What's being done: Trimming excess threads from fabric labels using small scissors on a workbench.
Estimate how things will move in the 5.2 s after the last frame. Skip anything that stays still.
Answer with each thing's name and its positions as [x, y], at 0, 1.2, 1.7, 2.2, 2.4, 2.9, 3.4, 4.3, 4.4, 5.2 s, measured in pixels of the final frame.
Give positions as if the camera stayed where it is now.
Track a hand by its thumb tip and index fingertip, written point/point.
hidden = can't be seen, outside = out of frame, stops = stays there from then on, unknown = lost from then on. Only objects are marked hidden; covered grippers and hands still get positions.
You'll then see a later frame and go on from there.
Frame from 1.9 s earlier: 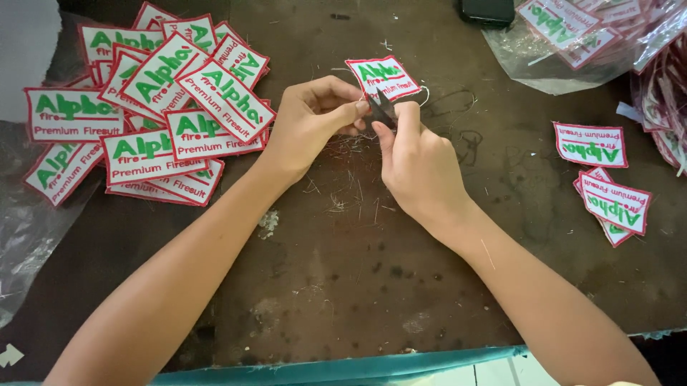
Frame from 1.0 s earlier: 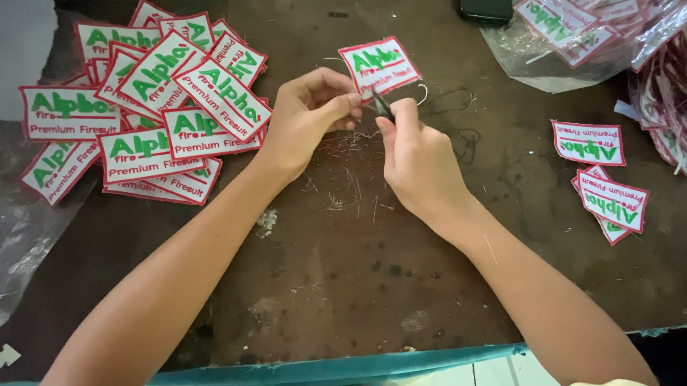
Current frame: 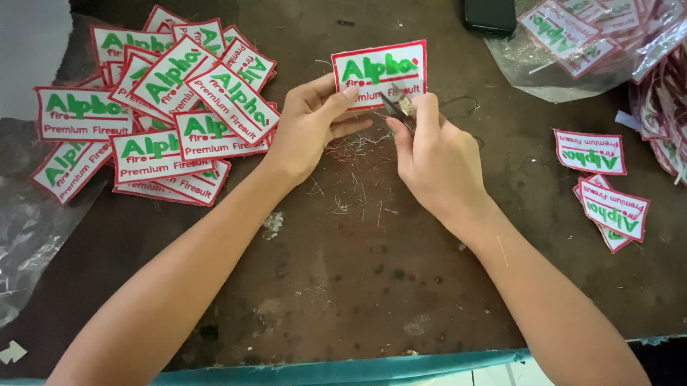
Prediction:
white Alpha fabric label with red border: [380, 75] [339, 58] [354, 62] [361, 62] [365, 61] [366, 61] [362, 49] [369, 54] [368, 54] [346, 55]
small thread snips with yellow handle: [404, 108] [425, 105] [410, 108] [404, 110] [403, 110] [404, 111] [410, 109] [393, 118] [393, 119] [399, 121]
left hand: [357, 89]/[373, 79] [362, 95]/[358, 85] [378, 99]/[374, 81] [376, 106]/[378, 88] [373, 105]/[377, 88] [372, 104]/[374, 90] [361, 91]/[371, 82] [369, 97]/[375, 89] [369, 97]/[372, 90] [361, 90]/[361, 90]
right hand: [395, 122]/[416, 119] [402, 110]/[431, 89] [396, 115]/[417, 104] [400, 111]/[413, 115] [402, 111]/[412, 121] [406, 108]/[414, 124] [401, 118]/[421, 117] [387, 128]/[400, 121] [387, 127]/[402, 125] [389, 127]/[409, 125]

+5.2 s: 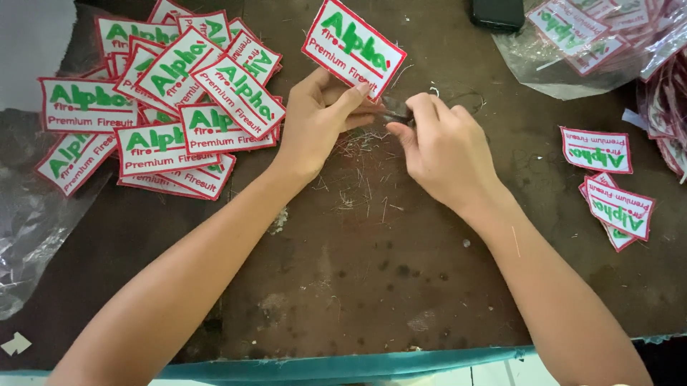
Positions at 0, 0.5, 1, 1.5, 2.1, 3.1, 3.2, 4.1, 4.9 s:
white Alpha fabric label with red border: [353, 49] [358, 51] [360, 55] [352, 75] [345, 72] [345, 72] [345, 72] [356, 69] [359, 71]
small thread snips with yellow handle: [405, 117] [405, 118] [403, 113] [429, 124] [456, 106] [402, 109] [402, 109] [420, 100] [418, 101]
left hand: [368, 85]/[367, 84] [371, 90]/[373, 83] [376, 93]/[379, 93] [382, 105]/[373, 77] [376, 96]/[365, 78] [380, 98]/[363, 77] [379, 95]/[362, 77] [374, 103]/[375, 94] [375, 109]/[375, 108]
right hand: [395, 123]/[415, 121] [396, 122]/[417, 121] [403, 113]/[418, 126] [398, 113]/[401, 107] [425, 92]/[416, 107] [405, 107]/[395, 132] [406, 108]/[393, 135] [403, 106]/[424, 97] [413, 110]/[421, 107]

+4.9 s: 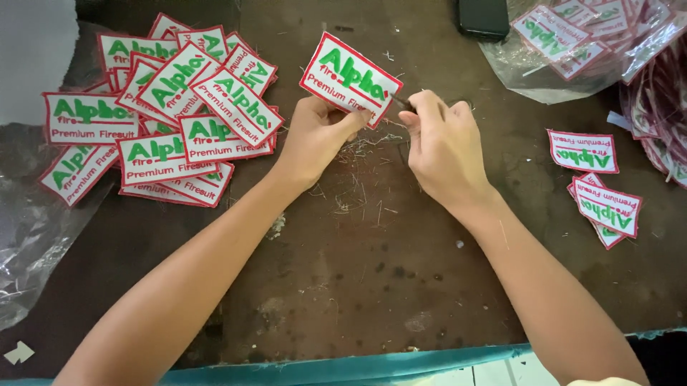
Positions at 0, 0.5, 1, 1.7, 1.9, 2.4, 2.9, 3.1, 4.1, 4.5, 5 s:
white Alpha fabric label with red border: [351, 80] [349, 77] [377, 87] [386, 88] [387, 91] [391, 85] [388, 82] [389, 84] [383, 91] [375, 84] [369, 98]
small thread snips with yellow handle: [409, 107] [408, 109] [433, 110] [442, 108] [431, 110] [394, 114] [394, 117] [395, 119] [391, 116] [439, 94] [432, 115]
left hand: [368, 116]/[367, 115] [370, 109]/[368, 105] [383, 114]/[379, 109] [363, 94]/[375, 97] [367, 99]/[373, 95] [378, 110]/[378, 95] [377, 110]/[373, 97] [380, 111]/[375, 101] [381, 120]/[379, 106] [364, 104]/[363, 89] [377, 112]/[372, 91]
right hand: [404, 116]/[412, 113] [401, 116]/[414, 117] [405, 100]/[397, 119] [419, 97]/[418, 119] [413, 104]/[431, 93] [385, 126]/[406, 113] [383, 128]/[404, 117] [385, 128]/[405, 115] [389, 127]/[400, 120] [433, 95]/[437, 98] [410, 106]/[405, 118]

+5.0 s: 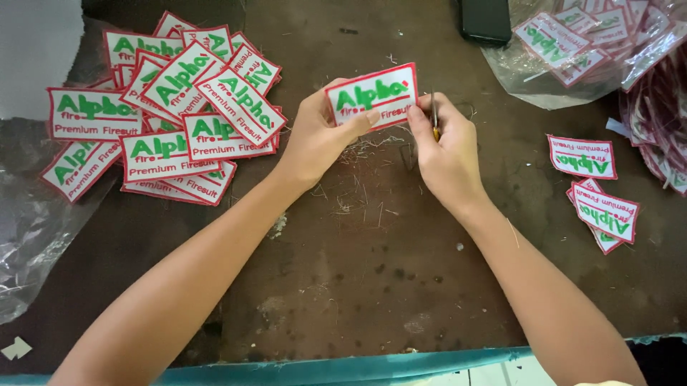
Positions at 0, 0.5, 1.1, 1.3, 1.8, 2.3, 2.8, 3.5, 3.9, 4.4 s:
white Alpha fabric label with red border: [372, 100] [366, 96] [355, 85] [371, 101] [367, 133] [377, 138] [375, 142] [378, 150] [375, 147] [374, 146]
small thread snips with yellow handle: [435, 118] [439, 116] [446, 119] [437, 119] [440, 121] [405, 117] [397, 118] [397, 117] [395, 114] [399, 119]
left hand: [380, 114]/[376, 93] [376, 110]/[367, 93] [363, 96]/[355, 91] [379, 116]/[369, 93] [393, 133]/[391, 95] [380, 113]/[377, 91] [379, 112]/[385, 109] [383, 118]/[388, 107] [381, 112]/[386, 101] [380, 111]/[385, 102]
right hand: [413, 109]/[407, 121] [401, 111]/[403, 118] [412, 104]/[408, 105] [396, 111]/[395, 119] [403, 114]/[396, 123] [404, 119]/[397, 132] [397, 122]/[388, 136] [395, 120]/[386, 139] stops

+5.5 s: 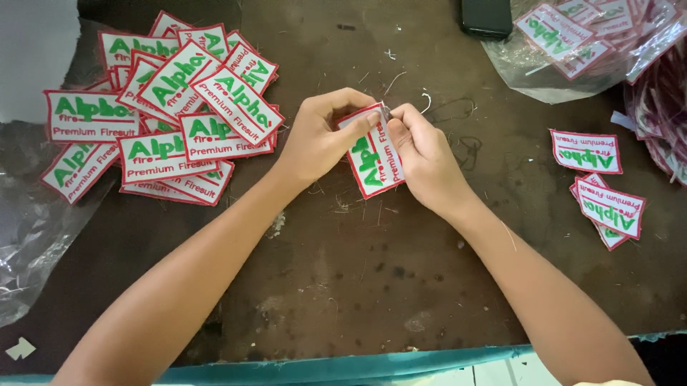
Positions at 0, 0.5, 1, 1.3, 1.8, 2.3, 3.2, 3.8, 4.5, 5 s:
white Alpha fabric label with red border: [372, 150] [372, 152] [370, 152] [366, 139] [364, 123] stops
small thread snips with yellow handle: [388, 116] [388, 116] [389, 117] [403, 119] [411, 122] [391, 118] stops
left hand: [378, 116]/[383, 106] [378, 119]/[386, 107] [376, 119]/[386, 109] [372, 109]/[378, 99] [376, 117]/[373, 99] [372, 113]/[366, 96] [372, 108]/[365, 94] [371, 108]/[364, 93] [375, 109]/[367, 92] [377, 113]/[370, 93]
right hand: [389, 121]/[380, 141] [388, 118]/[379, 141] [391, 118]/[384, 141] [405, 107]/[394, 126] [397, 113]/[391, 113] [389, 119]/[382, 132] [393, 115]/[382, 134] stops

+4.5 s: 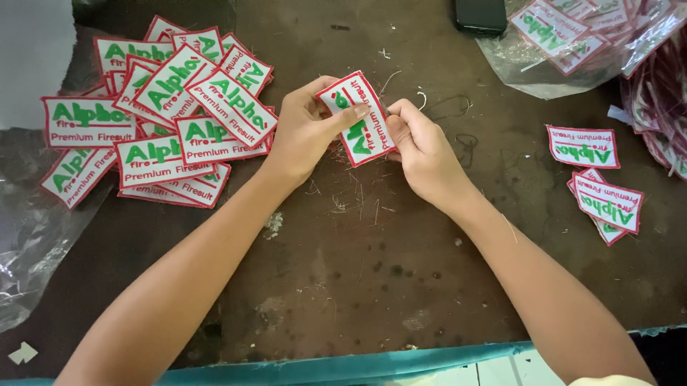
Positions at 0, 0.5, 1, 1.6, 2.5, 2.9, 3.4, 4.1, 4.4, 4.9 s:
white Alpha fabric label with red border: [356, 118] [358, 121] [362, 128] [362, 128] [366, 134] [366, 136] [356, 117] [372, 87] [349, 94] [325, 80]
small thread snips with yellow handle: [388, 114] [387, 114] [387, 113] [388, 114] [391, 114] [388, 114] [404, 115] [448, 114] [429, 125] hidden
left hand: [370, 109]/[362, 92] [372, 113]/[365, 93] [373, 121]/[370, 99] [373, 119]/[370, 99] [375, 126]/[373, 106] [376, 129]/[372, 108] [358, 106]/[354, 91] [363, 107]/[358, 77] [377, 119]/[371, 102] [358, 104]/[354, 85]
right hand: [388, 113]/[379, 132] [389, 114]/[381, 134] [386, 115]/[380, 136] [390, 114]/[383, 135] [395, 110]/[385, 133] [388, 115]/[381, 138] [399, 104]/[389, 120] [419, 91]/[424, 112] [390, 112]/[393, 119] [408, 100]/[395, 108]

